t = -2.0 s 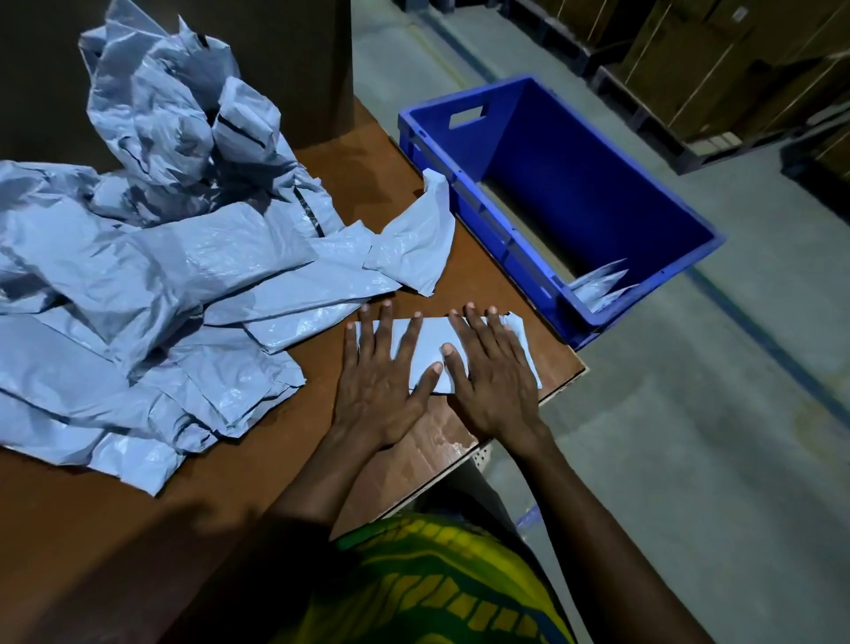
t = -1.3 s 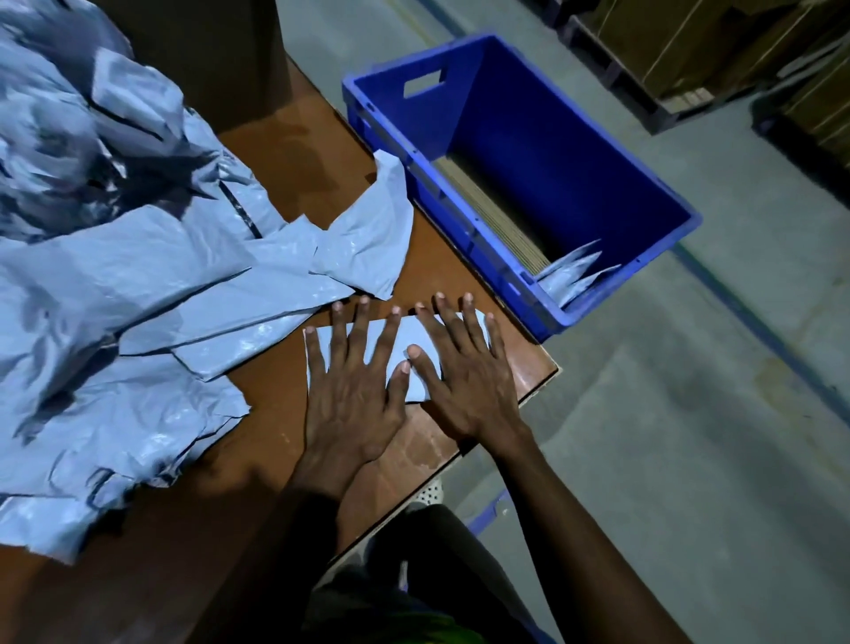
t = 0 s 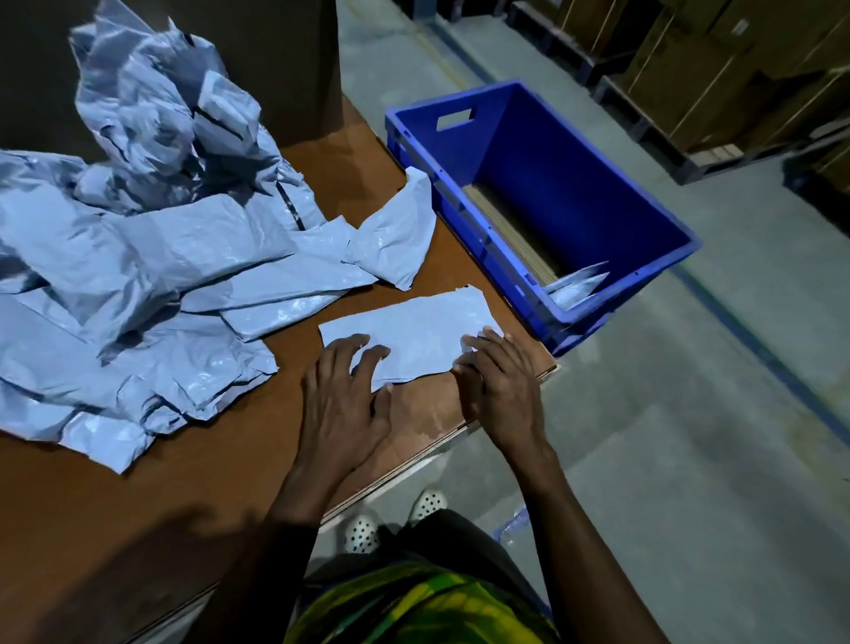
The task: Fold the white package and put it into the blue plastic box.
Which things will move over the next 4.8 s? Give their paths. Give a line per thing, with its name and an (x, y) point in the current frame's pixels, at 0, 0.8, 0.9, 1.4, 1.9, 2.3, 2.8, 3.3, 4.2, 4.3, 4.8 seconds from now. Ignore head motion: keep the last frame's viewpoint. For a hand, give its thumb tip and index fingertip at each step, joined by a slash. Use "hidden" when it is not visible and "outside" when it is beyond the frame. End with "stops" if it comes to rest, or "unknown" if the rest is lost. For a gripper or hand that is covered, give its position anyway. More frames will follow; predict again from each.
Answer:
white plastic mailer package: (412, 337) (403, 323) (405, 323) (401, 347) (402, 344) (403, 352) (391, 356) (391, 353) (393, 346) (394, 349) (394, 338)
left hand: (382, 385)/(381, 355) (318, 344)/(328, 348) (314, 345)/(326, 348) (339, 333)/(343, 316) (394, 352)/(377, 310) (396, 363)/(381, 318) (354, 387)/(330, 341) (365, 357)/(355, 318) (388, 374)/(367, 325) (401, 386)/(370, 327) (375, 365)/(368, 352)
right hand: (466, 362)/(464, 359) (486, 340)/(478, 330) (492, 334)/(479, 324) (448, 316)/(446, 300) (419, 345)/(433, 308) (419, 359)/(433, 316) (381, 355)/(382, 316) (382, 350)/(375, 317) (412, 382)/(434, 342) (418, 386)/(435, 350) (450, 367)/(451, 357)

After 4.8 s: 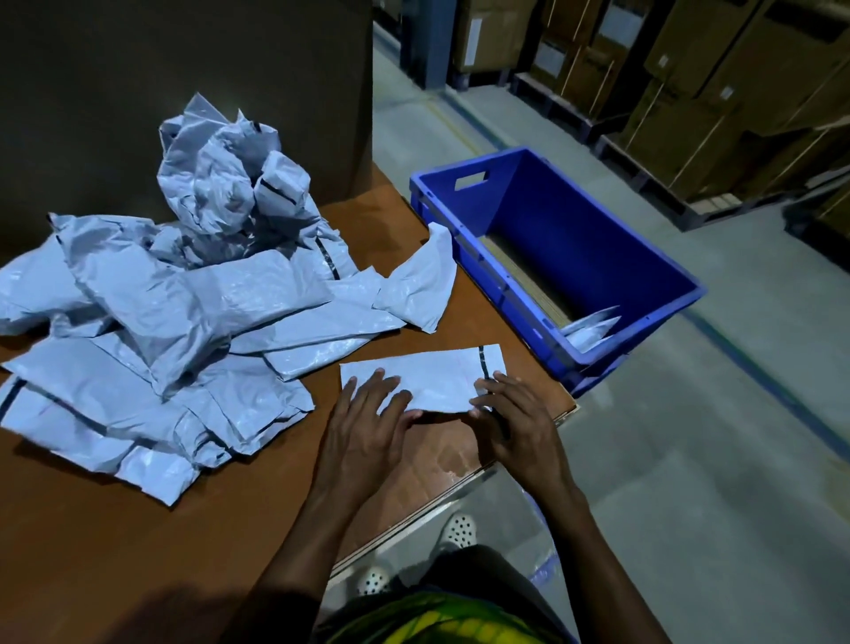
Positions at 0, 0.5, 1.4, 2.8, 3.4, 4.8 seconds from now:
white plastic mailer package: (425, 380) (454, 393) (446, 371) (449, 358) (445, 357) (448, 366)
left hand: (408, 406)/(401, 394) (415, 352)/(408, 352) (448, 380)/(424, 348) (444, 370)/(426, 336) (443, 370)/(425, 333) (435, 377)/(411, 337)
right hand: (477, 408)/(478, 398) (490, 346)/(490, 334) (462, 377)/(464, 343) (457, 374)/(460, 337) (456, 365)/(461, 331) (465, 369)/(479, 332)

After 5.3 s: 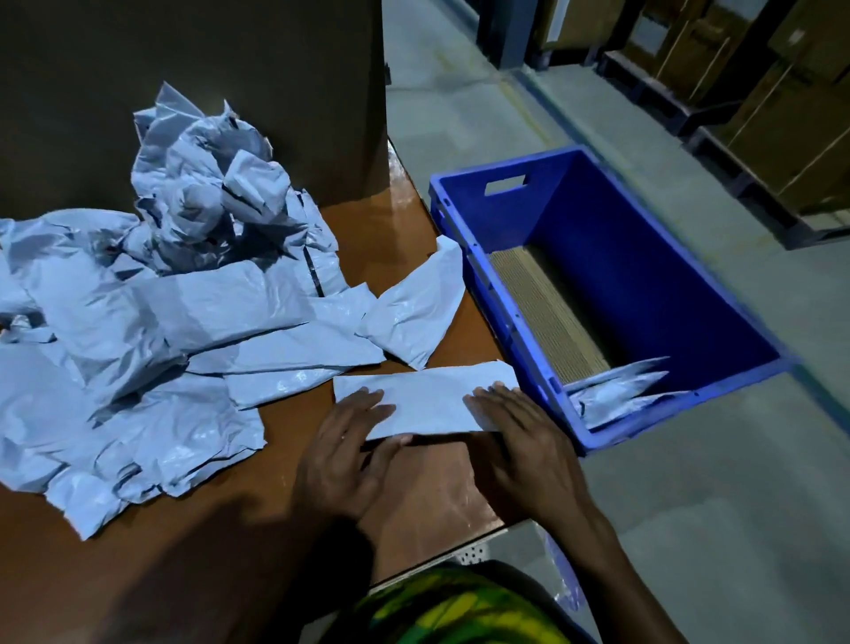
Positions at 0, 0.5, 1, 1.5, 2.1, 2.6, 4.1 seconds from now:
white plastic mailer package: (426, 400) (565, 264) (588, 373) (605, 382) (616, 368) stops
white plastic mailer package: (417, 308) (417, 308) (417, 308) (417, 308) (427, 290) (395, 288) (385, 464)
left hand: (399, 435)/(386, 405) (536, 257)/(536, 249) (562, 369)/(561, 347) (583, 378)/(578, 371) (448, 342)/(432, 328) (394, 348)/(396, 327) (347, 485)/(364, 449)
right hand: (492, 427)/(472, 394) (662, 260)/(645, 250) (637, 347)/(642, 355) (624, 364)/(604, 361) (485, 277)/(472, 262) (453, 309)/(444, 285) (403, 477)/(401, 455)

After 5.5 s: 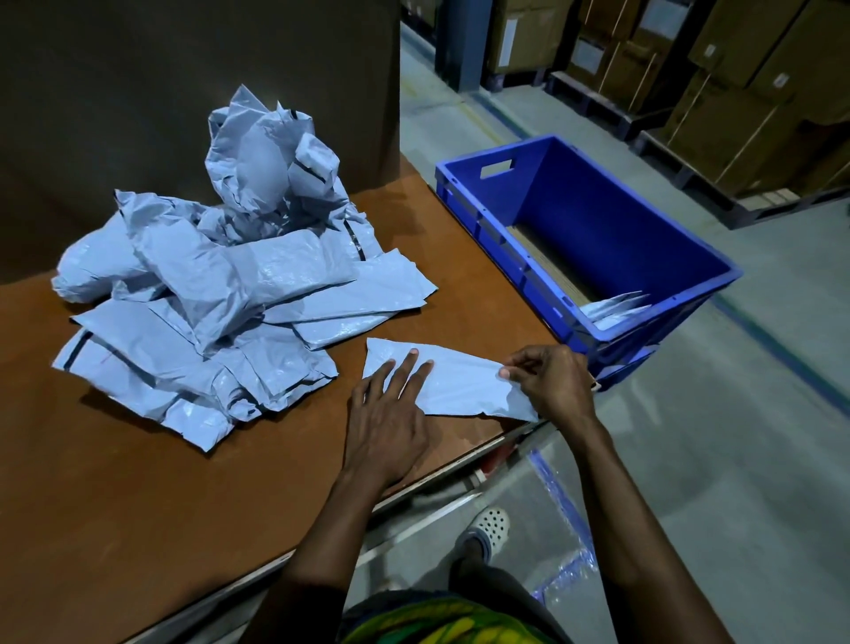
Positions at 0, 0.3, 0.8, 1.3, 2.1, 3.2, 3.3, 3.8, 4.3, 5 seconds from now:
white plastic mailer package: (449, 381) (453, 374) (450, 369) (419, 340) (427, 355) (418, 360) (417, 358) (424, 361) (420, 358) (429, 361)
left hand: (415, 413)/(427, 368) (411, 409)/(422, 364) (408, 407)/(420, 363) (416, 375)/(414, 340) (409, 365)/(399, 321) (410, 375)/(395, 331) (409, 372)/(397, 331) (404, 363)/(398, 326) (405, 364)/(397, 327) (415, 408)/(410, 387)
right hand: (502, 372)/(507, 366) (503, 358)/(515, 343) (509, 352)/(512, 345) (437, 365)/(435, 337) (433, 355)/(441, 316) (427, 359)/(439, 319) (428, 354)/(440, 316) (419, 351)/(420, 321) (425, 354)/(417, 320) (459, 394)/(470, 380)

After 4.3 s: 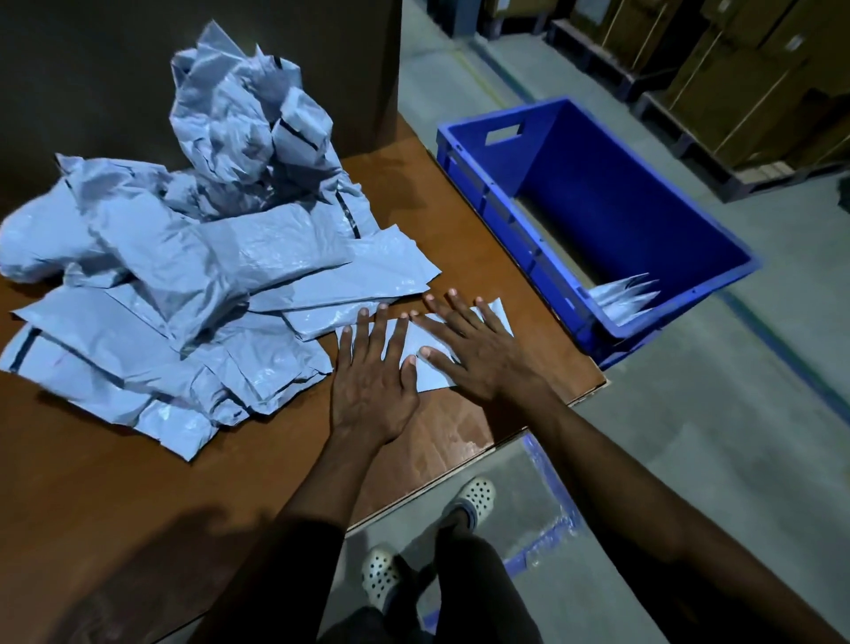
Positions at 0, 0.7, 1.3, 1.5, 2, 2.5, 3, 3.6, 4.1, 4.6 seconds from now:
white plastic mailer package: (420, 348) (433, 357) (456, 358) (449, 366) (460, 357) (465, 364) (471, 337) (596, 152) (617, 197) (591, 276)
left hand: (405, 357)/(397, 316) (417, 407)/(411, 385) (382, 319)/(396, 297) (404, 357)/(402, 333) (445, 379)/(434, 335) (446, 386)/(432, 348) (413, 377)/(437, 353) (535, 170)/(537, 157) (576, 205)/(561, 205) (564, 281)/(557, 265)
right hand: (428, 347)/(419, 309) (464, 393)/(476, 376) (487, 291)/(496, 294) (482, 327)/(485, 319) (461, 362)/(473, 317) (492, 387)/(498, 354) (510, 353)/(512, 339) (642, 144)/(632, 142) (667, 187)/(653, 193) (626, 254)/(623, 256)

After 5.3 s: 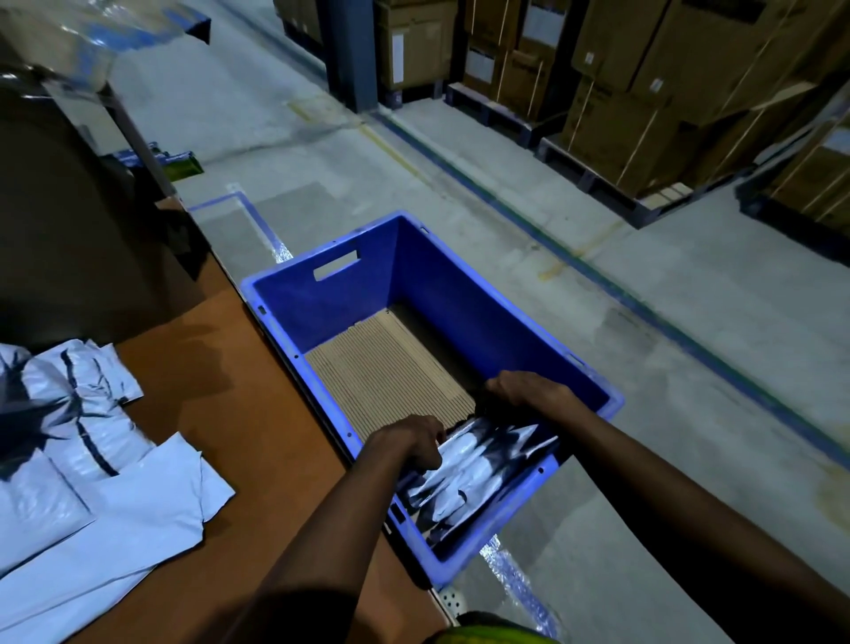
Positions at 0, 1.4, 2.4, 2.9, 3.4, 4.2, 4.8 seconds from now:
white plastic mailer package: (109, 538) (61, 560) (259, 552) (261, 563) (266, 558) (241, 548) (253, 570)
left hand: (420, 459)/(436, 439) (133, 575)/(152, 526) outside/(169, 636) outside/(175, 579) (208, 635)/(201, 565) outside/(115, 613) outside/(170, 592)
right hand: (498, 408)/(488, 410) (219, 524)/(219, 499) (286, 637)/(283, 611) (209, 628)/(229, 552) (215, 619)/(247, 539) (215, 588)/(197, 580) outside/(214, 579)

